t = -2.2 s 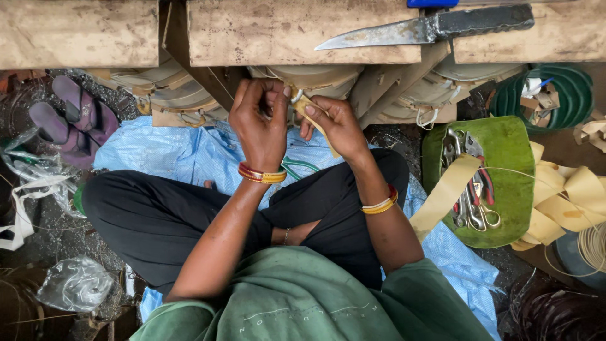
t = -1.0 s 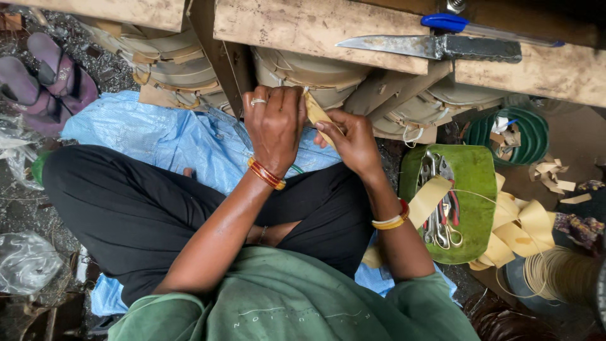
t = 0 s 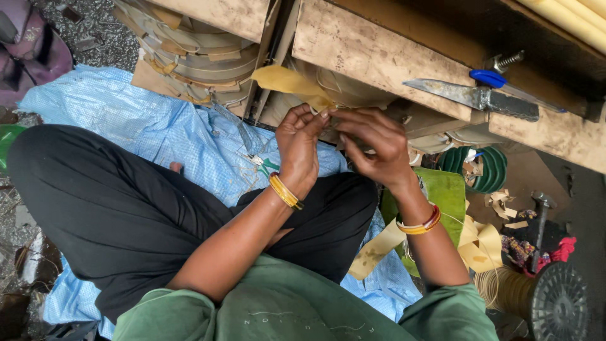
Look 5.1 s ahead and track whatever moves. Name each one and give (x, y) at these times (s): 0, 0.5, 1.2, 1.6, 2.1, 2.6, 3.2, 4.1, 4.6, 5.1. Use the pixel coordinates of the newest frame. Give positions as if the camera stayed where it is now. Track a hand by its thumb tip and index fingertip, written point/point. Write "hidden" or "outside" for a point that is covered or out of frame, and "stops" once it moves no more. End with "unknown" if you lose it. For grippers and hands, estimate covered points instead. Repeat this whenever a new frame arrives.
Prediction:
short tan paper strip: (295, 85) (335, 98) (320, 149) (319, 155) (304, 118) (317, 108) (315, 116) (309, 119) (312, 117) (309, 122)
left hand: (325, 113)/(316, 106) (320, 135)/(317, 110) (324, 147)/(316, 133) (326, 144)/(325, 141) (308, 128)/(312, 114) (315, 112)/(314, 110) (308, 147)/(308, 113) (304, 114)/(303, 106) (301, 111)/(301, 102) (302, 123)/(306, 110)
right hand: (346, 139)/(342, 125) (329, 120)/(328, 114) (325, 120)/(323, 115) (338, 133)/(325, 120) (330, 117)/(332, 110) (320, 125)/(321, 106) (309, 122)/(316, 117) (316, 121)/(313, 113) (316, 119)/(313, 117) (316, 124)/(316, 116)

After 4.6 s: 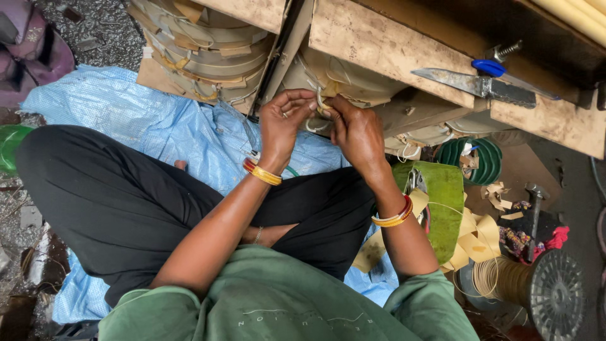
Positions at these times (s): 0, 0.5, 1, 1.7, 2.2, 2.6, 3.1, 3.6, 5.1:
short tan paper strip: (324, 106) (321, 111) (319, 111) (289, 128) (307, 83) (321, 93) (295, 101) (280, 111) (287, 105)
left hand: (313, 101)/(312, 93) (313, 113)/(317, 100) (311, 124)/(306, 117) (299, 115)/(296, 129) (304, 101)/(307, 102) (303, 103)/(301, 93) (287, 105)/(296, 91) (281, 96)/(276, 111) (283, 107)/(284, 102)
right hand: (329, 107)/(326, 106) (329, 112)/(329, 105) (327, 111)/(327, 110) (319, 122)/(309, 100) (315, 105)/(322, 100) (302, 110)/(311, 94) (289, 103)/(293, 97) (298, 115)/(294, 95) (286, 106)/(286, 105)

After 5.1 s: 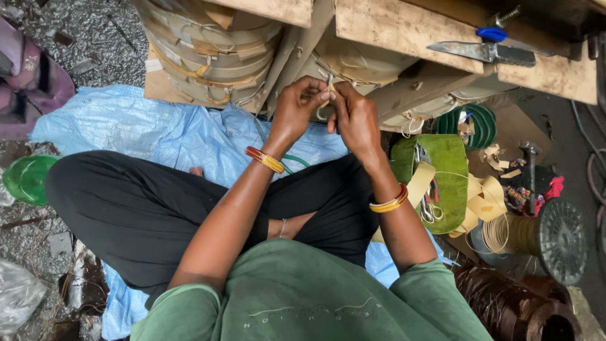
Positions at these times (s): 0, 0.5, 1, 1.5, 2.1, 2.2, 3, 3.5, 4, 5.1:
short tan paper strip: (330, 93) (356, 69) (296, 73) (308, 76) (288, 96) (286, 103) (289, 86) (295, 85) (301, 83) (302, 90)
left hand: (325, 96)/(324, 91) (327, 73)/(329, 72) (281, 65)/(284, 68) (294, 74)/(295, 78) (276, 96)/(279, 99) (272, 96)/(276, 100) (281, 98)/(292, 80) (290, 91)/(292, 81) (293, 90)/(289, 82) (290, 91)/(298, 92)
right hand: (335, 93)/(331, 93) (79, 173)/(30, 146) (63, 180)/(37, 166) (44, 196)/(6, 178) (56, 155)/(24, 143) (239, 107)/(231, 98) (275, 97)/(265, 87) (290, 88)/(287, 78) (296, 112)/(289, 93) (308, 99)/(306, 88)

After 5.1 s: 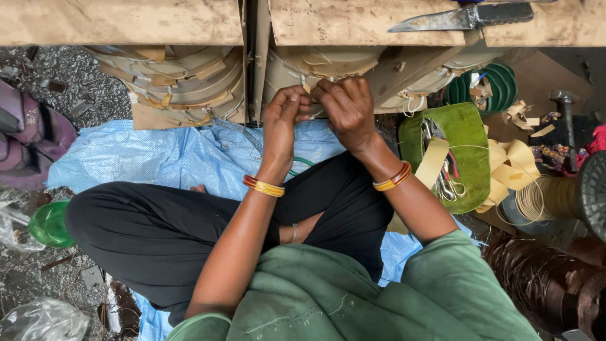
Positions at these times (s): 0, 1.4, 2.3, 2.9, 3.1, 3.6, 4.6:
stained tan paper strip: hidden (399, 202) (469, 206) (493, 193) (458, 186) (402, 178) (396, 174)
long tan paper tape: (432, 163) (408, 158) (418, 171) (424, 153) (428, 162) stops
left hand: (299, 94)/(307, 94) (386, 162)/(399, 157) (472, 179)/(465, 175) (479, 147)/(491, 156) (449, 170)/(453, 164) (388, 165)/(385, 162) (377, 151)/(384, 163)
right hand: (320, 101)/(316, 90) (404, 191)/(414, 209) (487, 230)/(486, 227) (510, 213)/(512, 207) (480, 194)/(485, 189) (418, 183)/(424, 184) (425, 187)/(419, 184)

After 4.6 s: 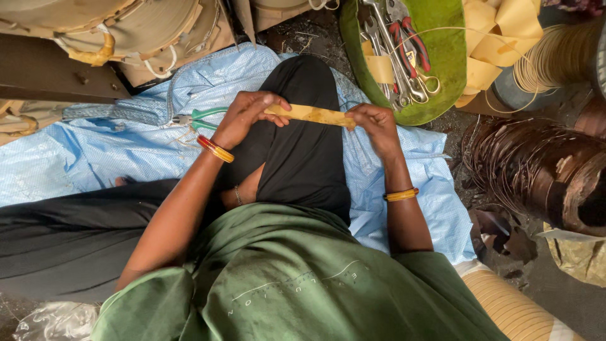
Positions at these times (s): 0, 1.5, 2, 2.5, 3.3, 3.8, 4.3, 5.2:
stained tan paper strip: (311, 115) outside outside outside (176, 194) (223, 115) (209, 89) (206, 81)
left hand: (272, 96)/(287, 108) outside outside outside (149, 168)/(146, 149) (165, 98)/(149, 81) (170, 68)/(162, 60) (149, 54)/(140, 52)
right hand: (356, 116)/(348, 115) (23, 254)/(3, 249) outside (38, 253)/outside (177, 154)/(156, 145) (208, 88)/(209, 93) (192, 68)/(183, 68) (186, 70)/(175, 71)

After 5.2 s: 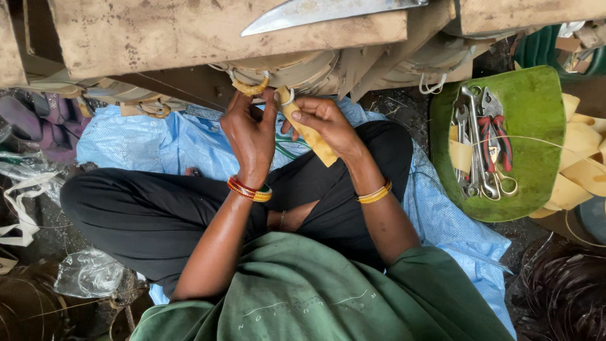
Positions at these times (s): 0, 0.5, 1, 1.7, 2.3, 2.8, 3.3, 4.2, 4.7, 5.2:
stained tan paper strip: (308, 130) (291, 111) (294, 107) (305, 115) (266, 84) (289, 114) (313, 134) (293, 109) (293, 137) (284, 93)
left hand: (273, 96)/(266, 93) (270, 107)/(266, 102) (285, 115)/(276, 103) (291, 126)/(284, 115) (293, 105)/(283, 98) (299, 118)/(291, 113) (299, 114)/(308, 136) (295, 119)/(287, 101) (294, 125)/(290, 131) (287, 103)/(288, 102)
right hand: (294, 115)/(284, 112) (290, 110)/(284, 114) (292, 106)/(289, 103) (295, 118)/(301, 115) (293, 115)/(284, 106) (296, 106)/(290, 102) (308, 107)/(294, 103) (295, 110)/(291, 104) (302, 120)/(290, 105) (291, 104)/(296, 102)

